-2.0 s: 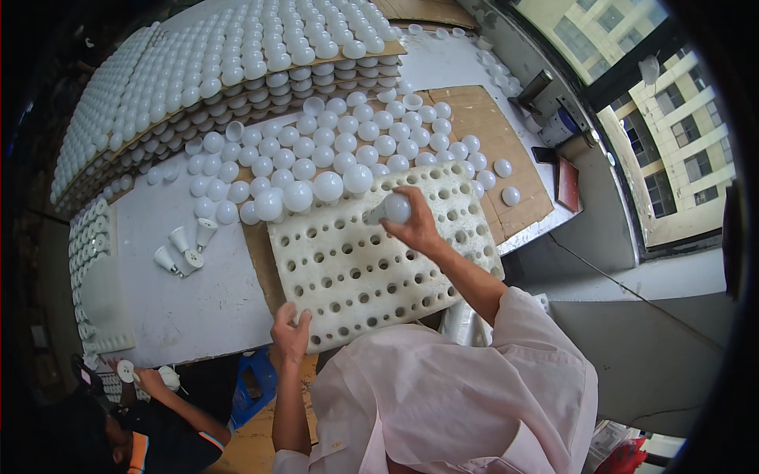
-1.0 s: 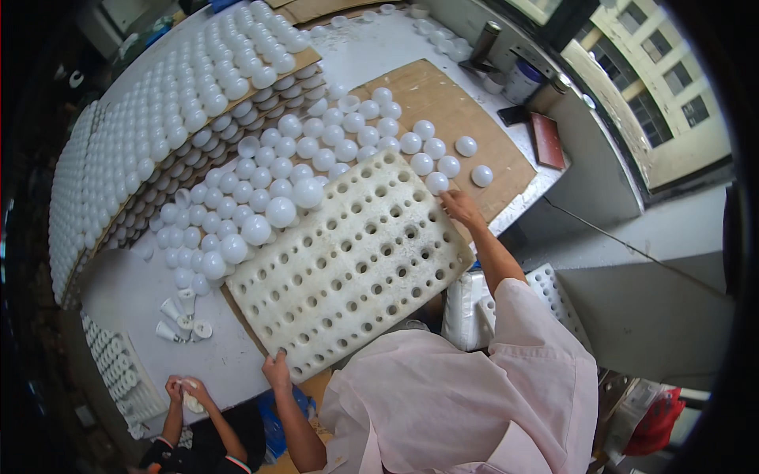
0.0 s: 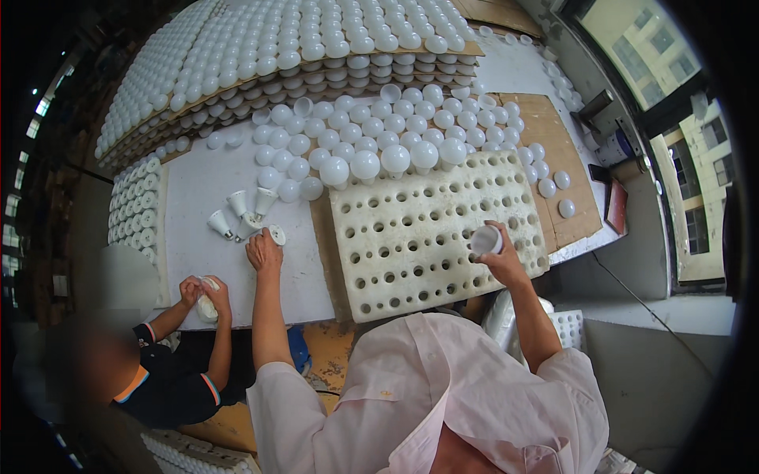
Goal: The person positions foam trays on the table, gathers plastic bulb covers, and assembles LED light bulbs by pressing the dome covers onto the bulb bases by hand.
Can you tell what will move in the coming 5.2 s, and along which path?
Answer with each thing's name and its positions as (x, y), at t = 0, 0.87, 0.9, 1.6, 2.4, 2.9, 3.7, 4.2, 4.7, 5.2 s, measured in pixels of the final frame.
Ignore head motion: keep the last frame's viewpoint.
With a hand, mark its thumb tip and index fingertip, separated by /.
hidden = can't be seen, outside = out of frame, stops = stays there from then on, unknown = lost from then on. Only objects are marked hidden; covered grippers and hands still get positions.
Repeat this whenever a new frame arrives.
white dome bulb cover: (485, 242) (416, 275) (416, 278) (404, 316) (400, 310) (407, 313) (427, 268) (456, 224) (477, 147) (473, 149)
white LED bulb base: (273, 237) (375, 306) (376, 309) (385, 332) (385, 324) (397, 328) (425, 287) (462, 241) hidden hidden
left hand: (273, 249)/(265, 236) (374, 317)/(381, 295) (376, 320)/(382, 299) (397, 341)/(389, 328) (403, 328)/(384, 316) (408, 320)/(398, 319) (416, 274)/(423, 282) (429, 241)/(441, 252) (413, 257)/(412, 259) (398, 269)/(395, 269)
right hand: (479, 258)/(485, 223) (415, 307)/(400, 259) (415, 309)/(399, 262) (413, 342)/(384, 302) (397, 335)/(382, 310) (405, 335)/(390, 313) (429, 298)/(421, 252) (464, 238)/(464, 204) (485, 159)/(493, 129) (561, 179)/(580, 170)

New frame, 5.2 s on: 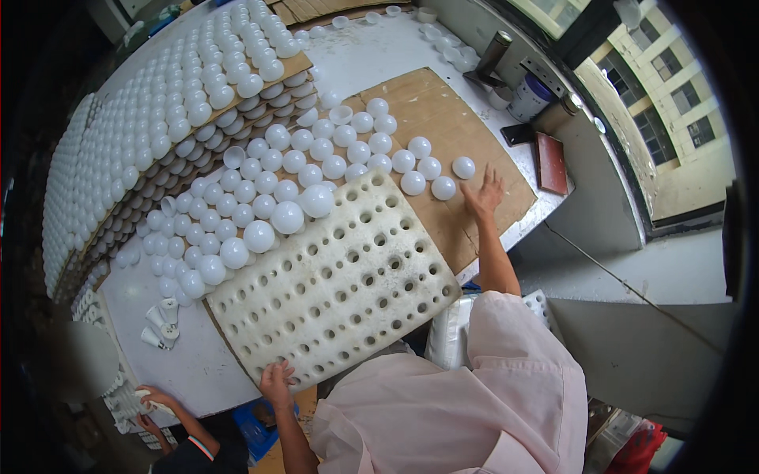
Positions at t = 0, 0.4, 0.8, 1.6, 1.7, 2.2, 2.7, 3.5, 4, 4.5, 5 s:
white dome bulb cover: (444, 187) (408, 203) (446, 216) (291, 367) (285, 361) (256, 378) (262, 381) (270, 412) (270, 355) (331, 196) (344, 189)
white LED bulb base: (170, 333) (170, 333) (170, 333) (173, 347) (175, 356) (257, 388) (256, 389) (263, 407) (271, 368) hidden hidden
left hand: (274, 366)/(276, 362) (272, 373)/(274, 371) (213, 380)/(206, 377) (178, 357)/(166, 353) (180, 364)/(172, 359) (249, 416)/(258, 392) (252, 415)/(258, 398) (263, 431)/(262, 414) (256, 376)/(271, 372) (268, 364)/(272, 358) (194, 365)/(188, 361)
right hand: (455, 184)/(480, 162) (419, 202)/(428, 170) (441, 228)/(452, 200) (280, 392)/(284, 340) (277, 391)/(274, 338) (260, 404)/(239, 363) (267, 409)/(239, 376) (266, 429)/(237, 419) (266, 380)/(256, 347) (334, 209)/(328, 175) (422, 228)/(419, 205)

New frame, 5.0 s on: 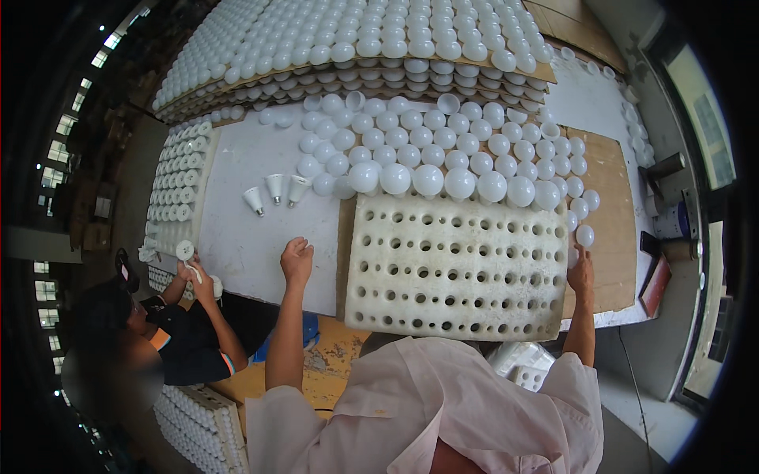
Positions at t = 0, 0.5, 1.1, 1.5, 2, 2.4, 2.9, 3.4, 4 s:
white dome bulb cover: (585, 236) (521, 297) (416, 281) (403, 300) (391, 316) (389, 326) (386, 308) (379, 224) (365, 206)
white LED bulb base: (296, 187) (300, 184) (366, 291) (371, 312) (369, 317) (367, 323) (361, 310) (353, 237) hidden
left hand: (313, 245)/(305, 237) (303, 195)/(291, 186) (357, 308)/(369, 292) (363, 331)/(373, 319) (371, 336)/(370, 325) (372, 340)/(373, 329) (364, 322)/(366, 318) (323, 283)/(332, 284) (272, 218)/(257, 204)
right hand: (571, 264)/(579, 247) (511, 305)/(530, 278) (400, 310)/(402, 263) (388, 336)/(386, 289) (380, 344)/(369, 301) (370, 341)/(356, 317) (362, 325)/(354, 303) (352, 245)/(350, 216) (290, 205)/(288, 179)

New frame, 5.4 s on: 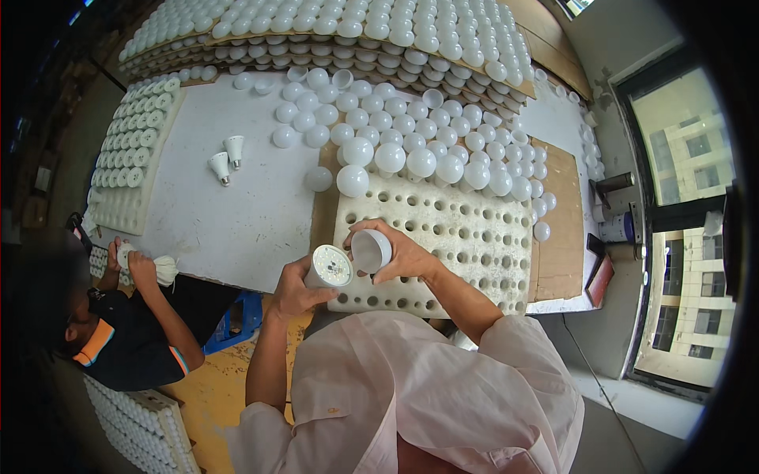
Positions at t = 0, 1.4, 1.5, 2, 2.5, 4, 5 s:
white dome bulb cover: (370, 250) (359, 280) (359, 283) (355, 291) (354, 289) (404, 211) (385, 188)
white LED bulb base: (328, 268) (331, 289) (330, 291) (333, 295) (337, 293) (391, 218) hidden
white dome bulb cover: (318, 179) (318, 179) (318, 179) (318, 179) (318, 179) (318, 179) (298, 191)
white LED bulb base: hidden (257, 153) (257, 153) (257, 153) (257, 153) (257, 153) (243, 135)
left hand: (336, 292)/(335, 263) (339, 315)/(328, 291) (340, 316)/(328, 294) (354, 319)/(333, 297) (356, 313)/(338, 295) (338, 255)/(345, 262) (266, 164)/(255, 150)
right hand: (371, 287)/(350, 229) (355, 316)/(339, 264) (356, 319)/(339, 267) (354, 324)/(337, 275) (357, 316)/(342, 276) (390, 225)/(409, 192) (294, 204)/(298, 177)

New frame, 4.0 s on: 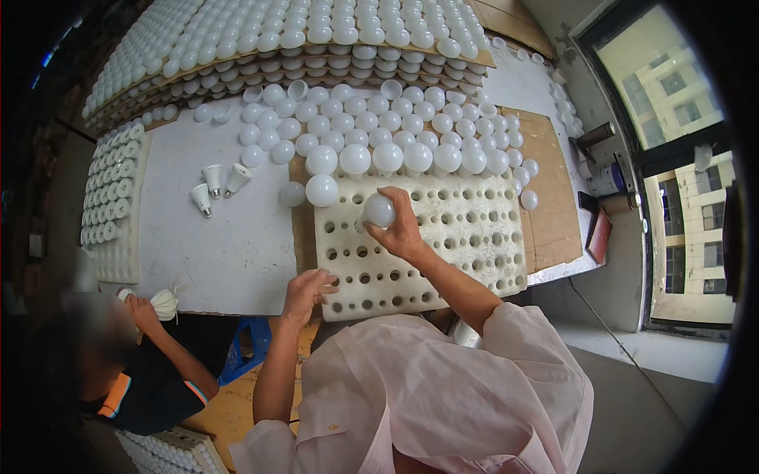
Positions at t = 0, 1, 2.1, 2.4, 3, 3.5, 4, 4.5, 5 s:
white dome bulb cover: (379, 210) (358, 190) stops
white dome bulb cover: (292, 193) (279, 216) (371, 275) (361, 294) (368, 309) (370, 295) (379, 306) (405, 295) (401, 260)
white LED bulb base: (237, 179) (208, 171) (349, 302) (345, 322) (344, 343) (347, 322) (366, 323) (440, 294) (466, 277)
left hand: (320, 268)/(330, 273) (239, 191)/(225, 179) (349, 309)/(347, 295) (355, 317)/(347, 305) (359, 329)/(354, 318) (363, 313)/(358, 309) (384, 320)/(355, 300) (409, 305)/(381, 296) (360, 247)/(402, 274)
right hand: (364, 229)/(375, 192) (269, 226)/(268, 199) (368, 306)/(356, 256) (361, 319)/(345, 275) (359, 327)/(345, 305) (361, 315)/(352, 289) (369, 321)/(359, 297) (401, 307)/(396, 290) (405, 292)/(395, 243)

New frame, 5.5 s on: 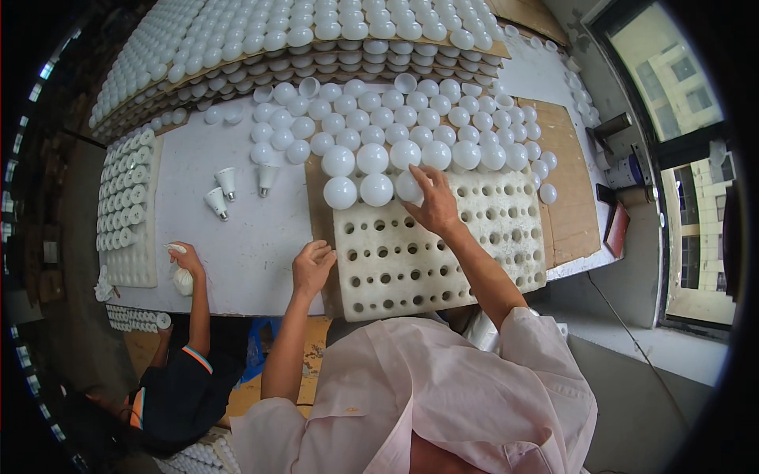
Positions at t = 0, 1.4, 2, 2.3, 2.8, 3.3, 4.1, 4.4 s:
white dome bulb cover: (298, 152) (287, 192) (312, 289) (328, 300) (340, 301) (335, 319) (368, 334) (367, 319)
white LED bulb base: (216, 203) (225, 303) (279, 347) (293, 349) (311, 337) (313, 342) (344, 348) (344, 334)
left hand: (332, 252)/(324, 244) (230, 318)/(223, 296) (302, 364)/(282, 347) (316, 366)/(295, 346) (326, 353)/(306, 335) (324, 355)/(306, 344) (351, 362)/(339, 344) (359, 348)/(346, 327)
right hand: (411, 204)/(417, 168) (244, 221)/(253, 190) (312, 349)/(281, 299) (342, 350)/(298, 308) (349, 346)/(315, 311) (342, 358)/(310, 329) (356, 367)/(328, 345) (359, 352)/(340, 326)

